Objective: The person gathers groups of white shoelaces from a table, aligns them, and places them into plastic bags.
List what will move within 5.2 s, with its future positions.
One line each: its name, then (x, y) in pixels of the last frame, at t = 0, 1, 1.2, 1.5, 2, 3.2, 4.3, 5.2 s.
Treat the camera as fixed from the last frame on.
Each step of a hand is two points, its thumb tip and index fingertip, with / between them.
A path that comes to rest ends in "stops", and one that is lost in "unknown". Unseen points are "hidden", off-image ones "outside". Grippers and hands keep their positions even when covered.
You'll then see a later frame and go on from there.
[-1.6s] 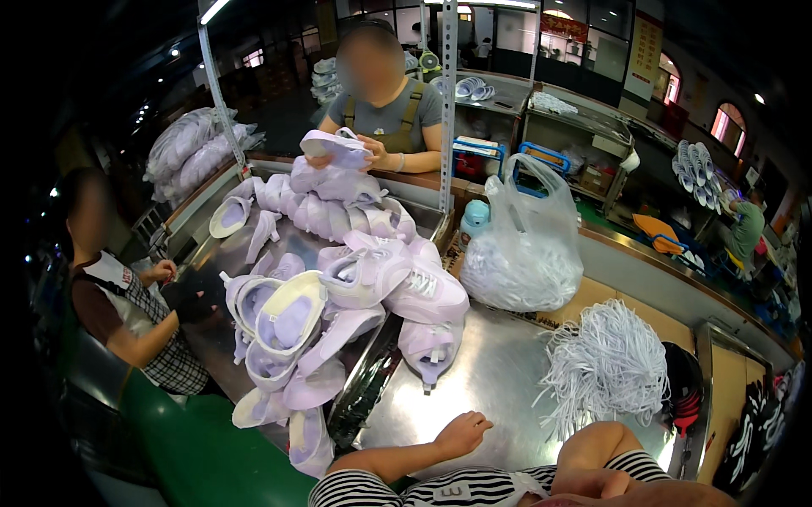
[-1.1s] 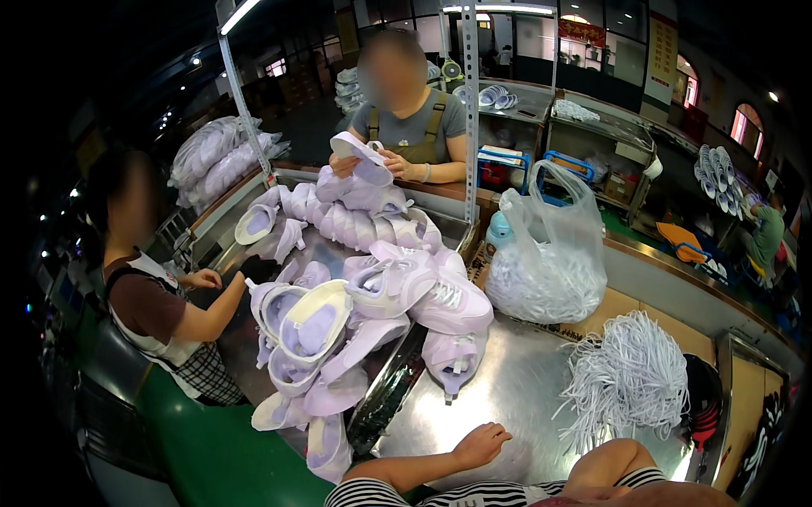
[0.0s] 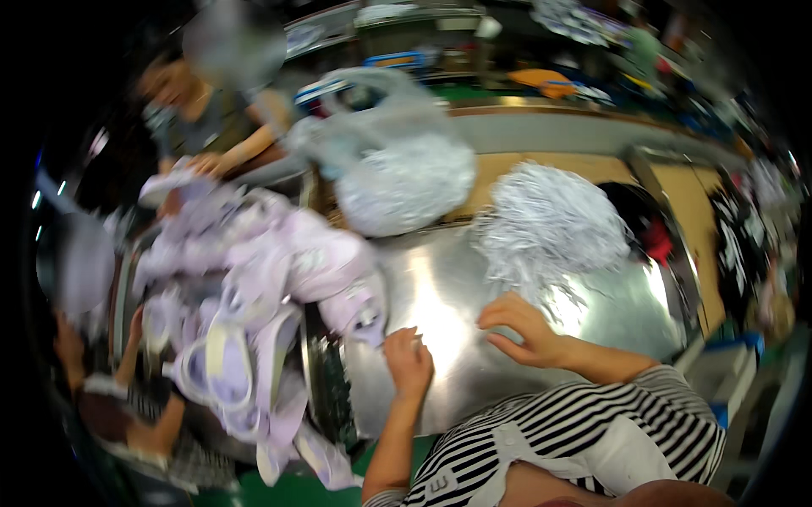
bundle of white shoelaces: (530, 241) (531, 183) (474, 270) (427, 363) (487, 342) (462, 350) (479, 353) (475, 369)
bundle of white shoelaces: (558, 222) (558, 222) (558, 222) (558, 222) (558, 222) (524, 246) (557, 264) (567, 264)
left hand: (422, 346)/(417, 333) (505, 287)/(498, 247) (521, 276)/(496, 231) (439, 314)/(423, 294) (508, 315)/(492, 283) (461, 335)/(440, 300) (467, 325)/(468, 305) (459, 354)/(460, 332)
right hand: (491, 341)/(487, 327) (566, 209)/(571, 176) (543, 288)/(538, 236) (612, 240)/(613, 229) (646, 211)/(658, 190) (538, 208)/(531, 192) (585, 230)/(588, 211) (601, 338)/(597, 328)

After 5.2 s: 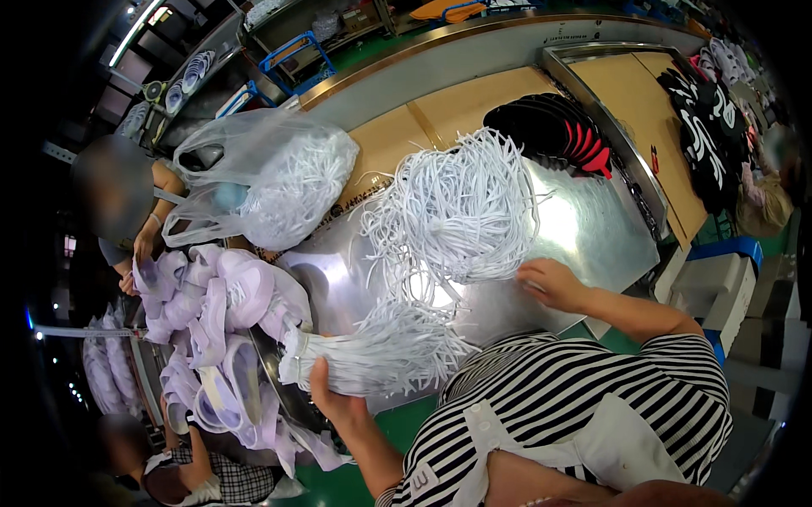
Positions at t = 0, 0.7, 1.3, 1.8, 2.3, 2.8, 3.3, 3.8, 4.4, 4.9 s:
bundle of white shoelaces: (374, 355) (377, 355) (369, 354) (250, 380) (268, 410) (275, 415) (352, 304) (373, 319) (373, 319) hidden
bundle of white shoelaces: (467, 215) (459, 212) (447, 224) (314, 331) (222, 421) (265, 407) (351, 296) (374, 312) hidden hidden
bundle of white shoelaces: hidden hidden hidden hidden (429, 236) (429, 236) (441, 210) (378, 101) (357, 321) (487, 352)
left hand: (318, 361)/(325, 337) (325, 367)/(327, 343) (321, 361)/(316, 335) (181, 395)/(173, 365) (218, 380)/(184, 359) (227, 413)/(206, 386) (367, 259)/(333, 241) (328, 217)/(285, 181) (307, 335)/(260, 291) (493, 278)/(478, 232)
right hand: (529, 288)/(519, 278) (470, 237)/(449, 224) (456, 243)/(438, 220) (259, 192)/(226, 112) (176, 468)/(135, 394) (436, 153)/(435, 147) (463, 179)/(463, 165) (408, 61)/(381, 28) (286, 321)/(250, 305) (410, 279)/(384, 236)

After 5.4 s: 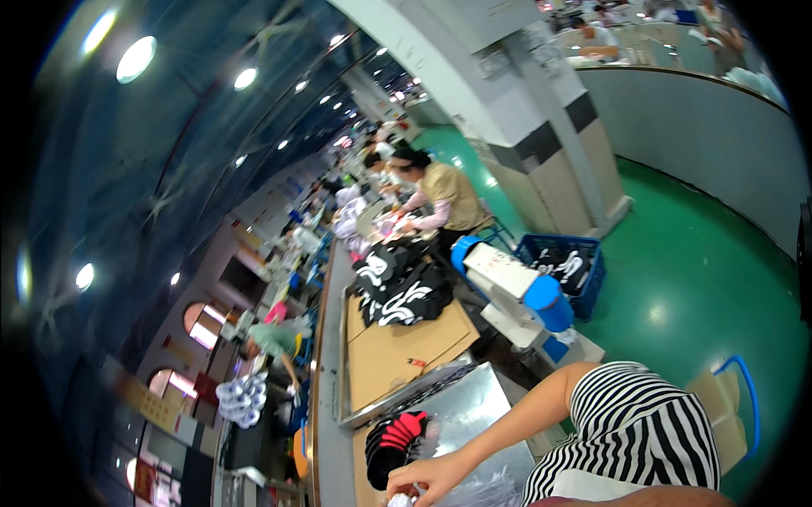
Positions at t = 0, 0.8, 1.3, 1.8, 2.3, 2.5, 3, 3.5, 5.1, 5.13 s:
bundle of white shoelaces: (450, 497) (593, 298) (604, 192) (612, 191) (554, 155) (553, 177) (483, 384) (419, 496) outside outside
left hand: (438, 492)/(415, 481) (523, 387)/(512, 365) (576, 233)/(548, 210) (594, 198)/(579, 195) (514, 186)/(516, 199) (478, 214)/(482, 230) (450, 374)/(468, 375) (403, 490)/(400, 492) outside outside
right hand: outside/(394, 500) (551, 287)/(533, 278) (580, 188)/(570, 182) (590, 179)/(572, 171) (592, 308)/(579, 307) (609, 328)/(601, 330) (560, 381)/(546, 385) (490, 466)/(471, 464) outside outside

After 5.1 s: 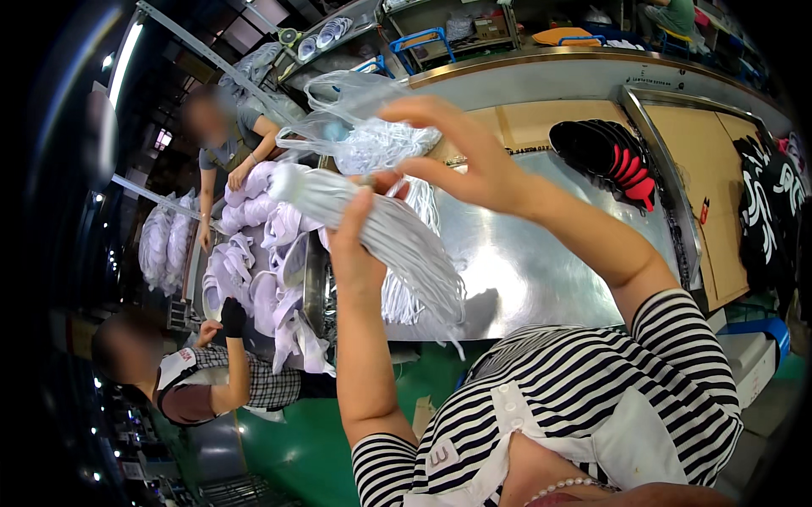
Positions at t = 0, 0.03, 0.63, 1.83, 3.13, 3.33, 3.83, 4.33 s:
bundle of white shoelaces: (381, 241) (375, 238) (308, 226) (324, 284) (254, 308) (262, 304) (258, 305) (295, 307)
left hand: (367, 190)/(369, 177) (350, 185)/(356, 175) (237, 184)/(250, 205) (272, 251)/(280, 263) (206, 288)/(230, 298) (205, 284)/(212, 287) (190, 294)/(209, 309) (240, 275)/(251, 284)
right hand: (410, 182)/(392, 141) (425, 181)/(413, 141) (430, 226)/(420, 204) (439, 278)/(421, 262) (475, 327)/(463, 314) (471, 264)/(464, 252) (414, 317)/(390, 307) (460, 346)/(460, 346)

